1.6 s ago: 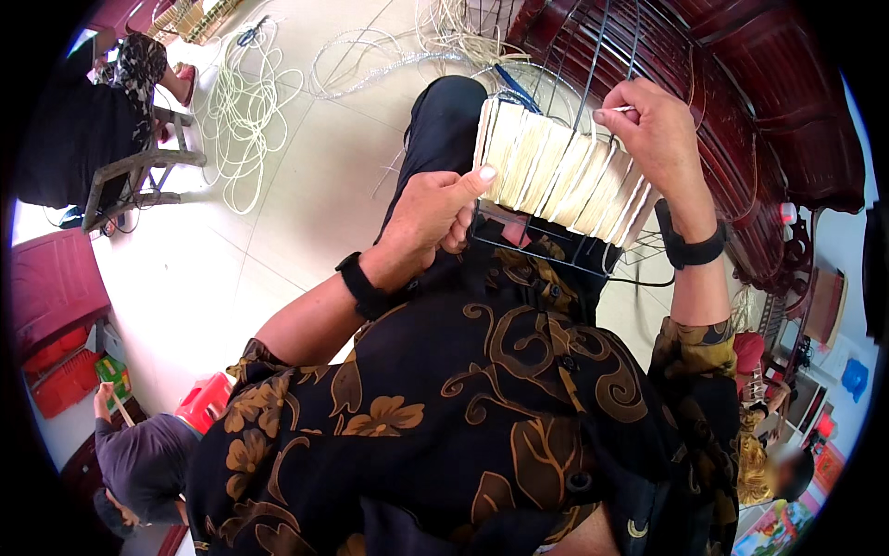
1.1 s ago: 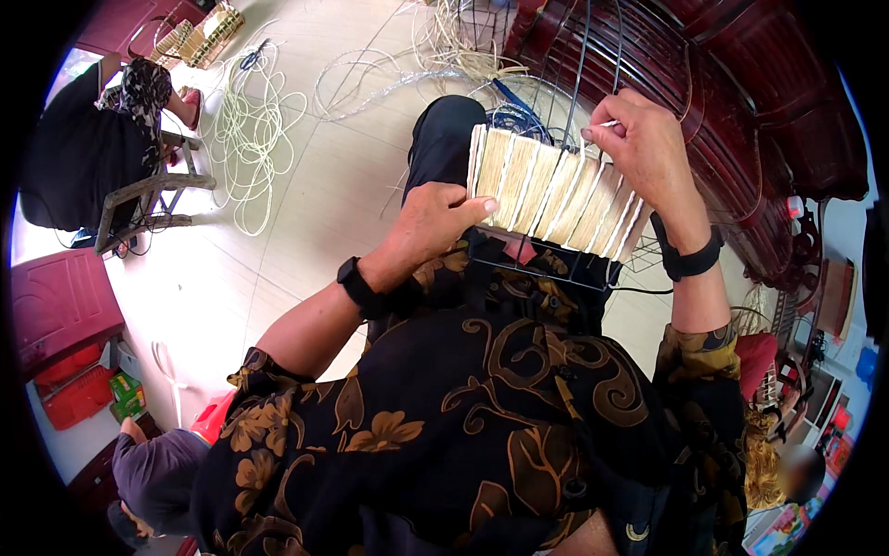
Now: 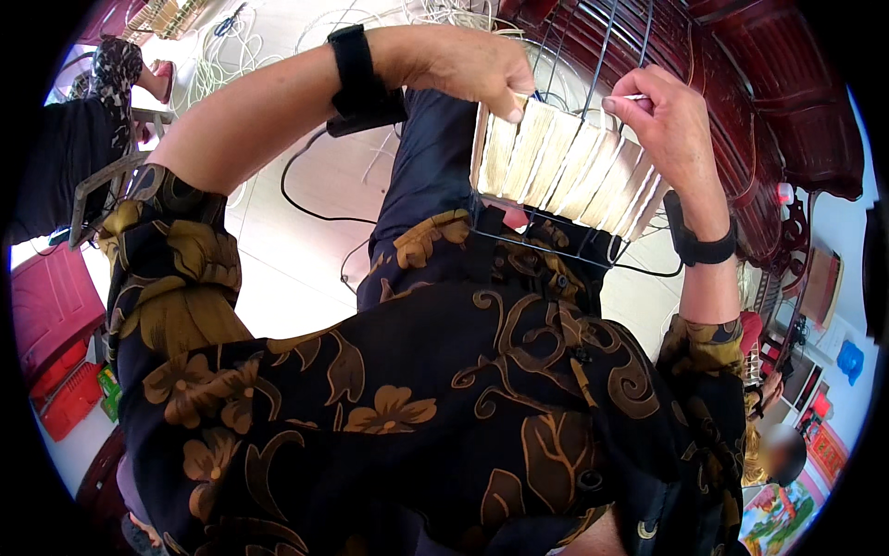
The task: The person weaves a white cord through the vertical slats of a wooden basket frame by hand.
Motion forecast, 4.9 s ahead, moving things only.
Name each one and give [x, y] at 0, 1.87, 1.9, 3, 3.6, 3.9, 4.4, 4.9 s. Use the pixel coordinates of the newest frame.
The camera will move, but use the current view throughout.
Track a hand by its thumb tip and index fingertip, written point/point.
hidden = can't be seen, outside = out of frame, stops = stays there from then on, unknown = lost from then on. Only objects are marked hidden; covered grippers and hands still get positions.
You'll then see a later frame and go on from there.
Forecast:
white cord: [622, 99] [620, 95] [620, 95] [623, 95] [608, 103] [607, 101] [623, 94] [605, 112]
left hand: [515, 131]/[506, 121] [528, 94]/[511, 104] [530, 95]/[514, 106] [490, 192]/[504, 144] [516, 121]/[528, 116] [587, 96]/[600, 100] [582, 126]/[594, 118] [570, 94]/[596, 113]
right hand: [611, 101]/[618, 96] [609, 99]/[618, 95] [608, 99]/[618, 95] [612, 98]/[619, 94] [616, 94]/[624, 90] [618, 88]/[627, 84] [620, 92]/[623, 89] [610, 78]/[620, 69]

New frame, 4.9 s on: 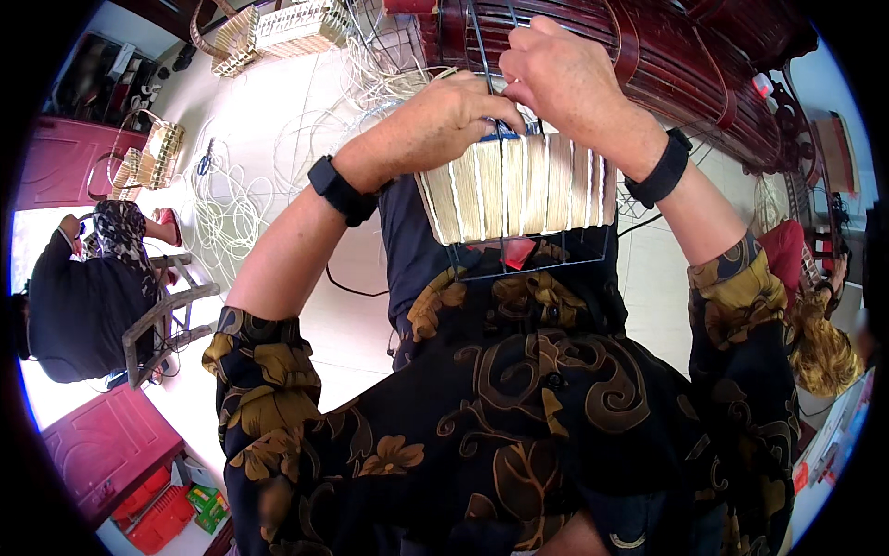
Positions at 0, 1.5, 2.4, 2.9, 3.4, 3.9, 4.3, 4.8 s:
woven basket with wire frame: [517, 189] [524, 194] [522, 195] [525, 196] [519, 214] [554, 167] [522, 206] [518, 194]
white cord: [525, 122] [537, 38] [530, 94] [562, 55] [543, 89] [552, 97] [537, 208] [522, 60]
left hand: [486, 124]/[517, 128] [515, 149]/[520, 142] [509, 156]/[519, 152] [512, 152]/[525, 141] [512, 164]/[526, 146] [523, 180]/[534, 136] [502, 176]/[504, 166] [459, 146]/[455, 157]
right hand: [514, 88]/[517, 75] outside [531, 135]/[510, 135] [599, 138]/[596, 132] [563, 207]/[570, 189] [519, 278]/[530, 265] [647, 411]/[627, 376] outside

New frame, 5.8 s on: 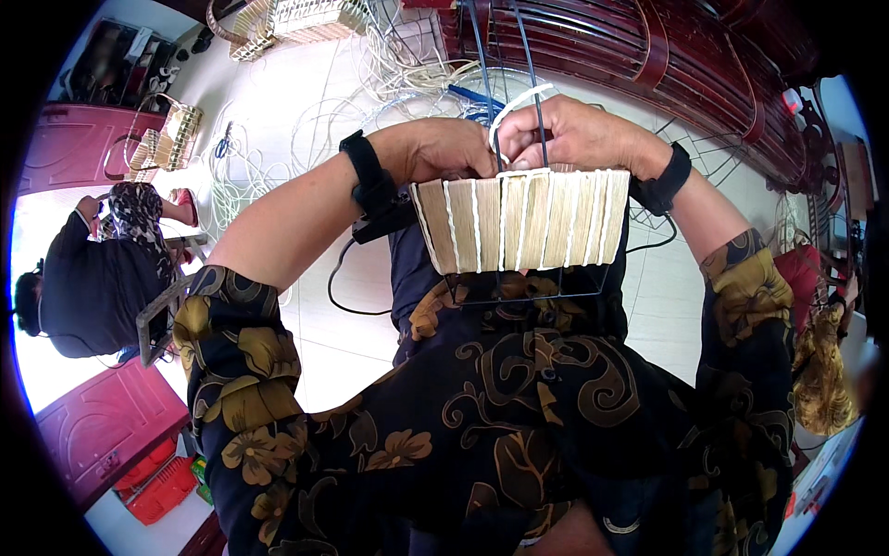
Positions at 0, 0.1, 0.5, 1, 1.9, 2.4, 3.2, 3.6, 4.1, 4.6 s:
white cord: [511, 106] [512, 105] [528, 52] [531, 34] [592, 92] [614, 122] [513, 113] [517, 133] [521, 155] [520, 157]
left hand: [498, 187]/[510, 181] [499, 188]/[511, 179] [504, 163]/[493, 174] [506, 163]/[509, 157] [535, 170]/[537, 156] [495, 162]/[488, 169] [469, 148]/[467, 166] [480, 130]/[494, 126] [497, 162]/[496, 164] [498, 164]/[494, 171]
right hand: [517, 166]/[501, 159] [518, 171]/[513, 168] [560, 149]/[565, 155] [567, 147]/[582, 155] [656, 165]/[668, 163] [723, 107]/[712, 96] [568, 122]/[567, 103] [440, 119]/[391, 119] [536, 149]/[499, 119] [527, 144]/[510, 115]

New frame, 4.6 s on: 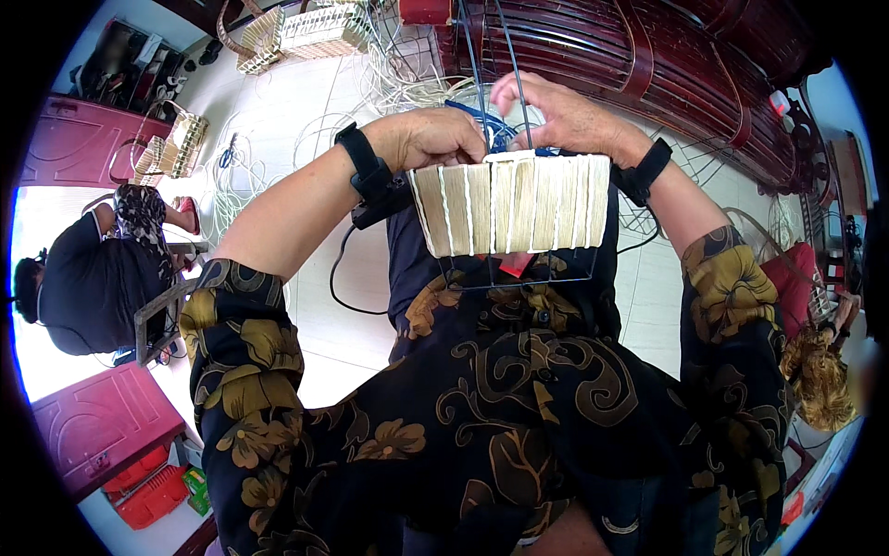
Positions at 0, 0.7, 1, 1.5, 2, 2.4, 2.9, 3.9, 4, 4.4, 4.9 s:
woven basket with wire frame: [510, 206] [511, 206] [515, 210] [521, 212] [517, 211] [522, 207] [504, 214] [484, 220] [480, 223] [501, 207] [502, 213]
white cord: [508, 156] [512, 152] [525, 148] [535, 151] [511, 134] [497, 130] [502, 94] [505, 104] [516, 113] [506, 154] [494, 159]
left hand: [488, 163]/[484, 170] [469, 156]/[484, 160] [477, 169]/[479, 160] [500, 172]/[516, 166] [487, 167]/[499, 154] [491, 157]/[512, 148] [496, 168]/[495, 165] [497, 159]/[491, 159] [491, 153]/[492, 148] [495, 216]/[476, 211] [451, 176]/[425, 183]
right hand: [515, 144]/[499, 118] [539, 154]/[532, 156] [570, 161]/[565, 152] [540, 153]/[543, 153] [511, 114]/[522, 119] [497, 121]/[512, 127] [538, 168]/[537, 158] [522, 168]/[519, 165] [520, 180]/[516, 176] [513, 196]/[510, 182] [540, 165]/[556, 166]

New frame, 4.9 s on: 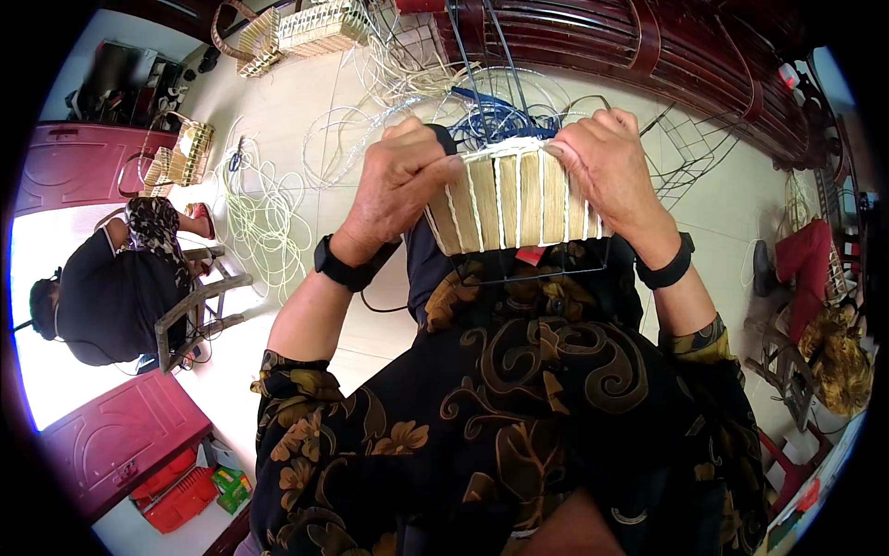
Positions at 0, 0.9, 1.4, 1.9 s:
left hand: [459, 166]/[433, 175] [399, 150]/[429, 139] [498, 237]/[416, 156] [505, 240]/[420, 155]
right hand: [550, 149]/[567, 149] [613, 177]/[615, 133] [588, 183]/[621, 113] [549, 172]/[558, 136]

